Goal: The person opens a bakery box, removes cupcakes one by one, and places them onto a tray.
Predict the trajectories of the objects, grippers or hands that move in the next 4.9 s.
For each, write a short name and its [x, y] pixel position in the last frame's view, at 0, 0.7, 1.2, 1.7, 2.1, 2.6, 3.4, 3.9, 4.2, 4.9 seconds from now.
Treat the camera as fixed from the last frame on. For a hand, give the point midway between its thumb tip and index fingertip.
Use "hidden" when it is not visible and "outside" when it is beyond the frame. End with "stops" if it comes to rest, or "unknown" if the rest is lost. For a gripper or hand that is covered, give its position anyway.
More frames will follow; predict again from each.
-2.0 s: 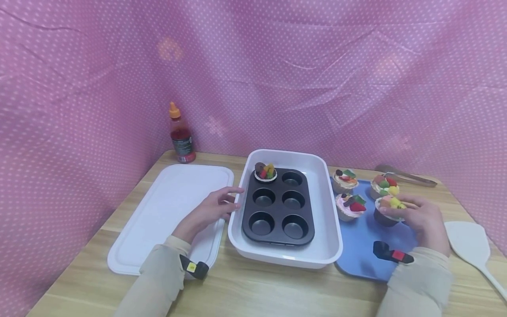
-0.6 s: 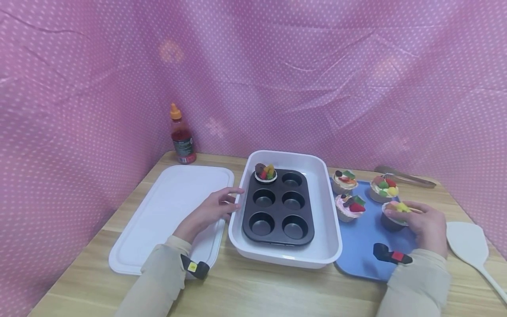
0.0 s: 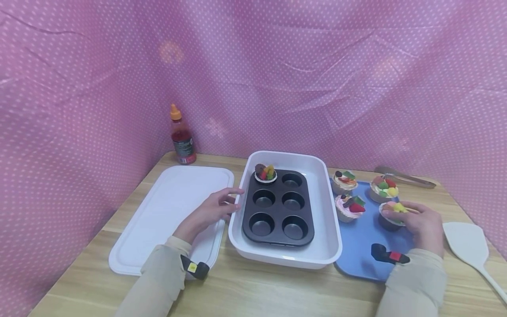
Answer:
right hand: [391, 204] [396, 199] [392, 183] [366, 161] [328, 148] [296, 144] [269, 149] [264, 161] [263, 165] [263, 168]

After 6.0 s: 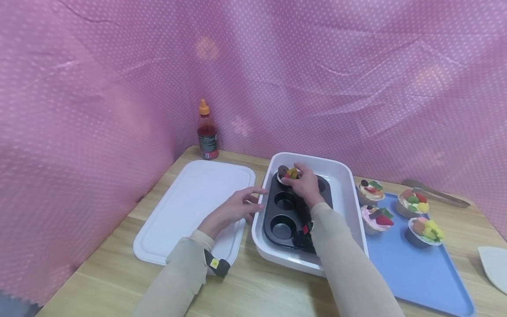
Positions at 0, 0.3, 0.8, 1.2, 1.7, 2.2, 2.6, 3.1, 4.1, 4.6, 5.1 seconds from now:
chocolate cupcake with fruit topping: [288, 175] [289, 176] [289, 176] [290, 175] [290, 175] [290, 176] [289, 176] [290, 173] [293, 170] [297, 167] [302, 168]
right hand: [286, 171] [286, 171] [287, 171] [287, 171] [288, 171] [287, 172] [286, 172] [287, 170] [290, 165] [294, 163] [301, 162]

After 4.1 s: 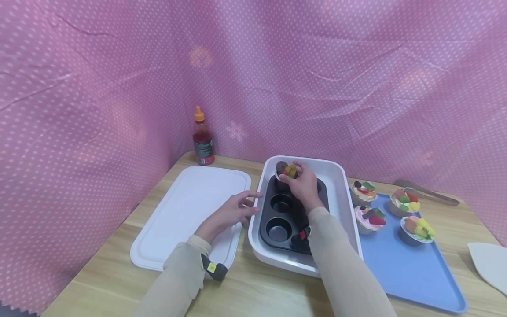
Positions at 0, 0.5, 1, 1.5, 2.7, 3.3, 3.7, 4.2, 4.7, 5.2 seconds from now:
chocolate cupcake with fruit topping: [287, 173] [290, 170] [296, 170] [300, 174] [306, 177] [306, 177] [305, 176] [307, 174] [317, 179] [340, 190]
right hand: [284, 168] [288, 165] [294, 165] [298, 169] [305, 171] [305, 171] [305, 169] [308, 168] [319, 171] [340, 181]

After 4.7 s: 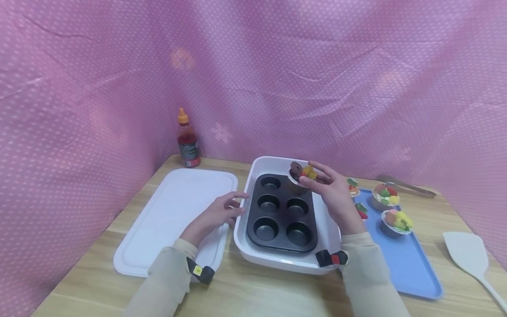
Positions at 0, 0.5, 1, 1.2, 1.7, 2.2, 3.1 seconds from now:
chocolate cupcake with fruit topping: [301, 178] [322, 188] [345, 207] [357, 220] [370, 240] [366, 247] hidden
right hand: [302, 170] [323, 179] [348, 198] [359, 210] [370, 232] [363, 240] unknown

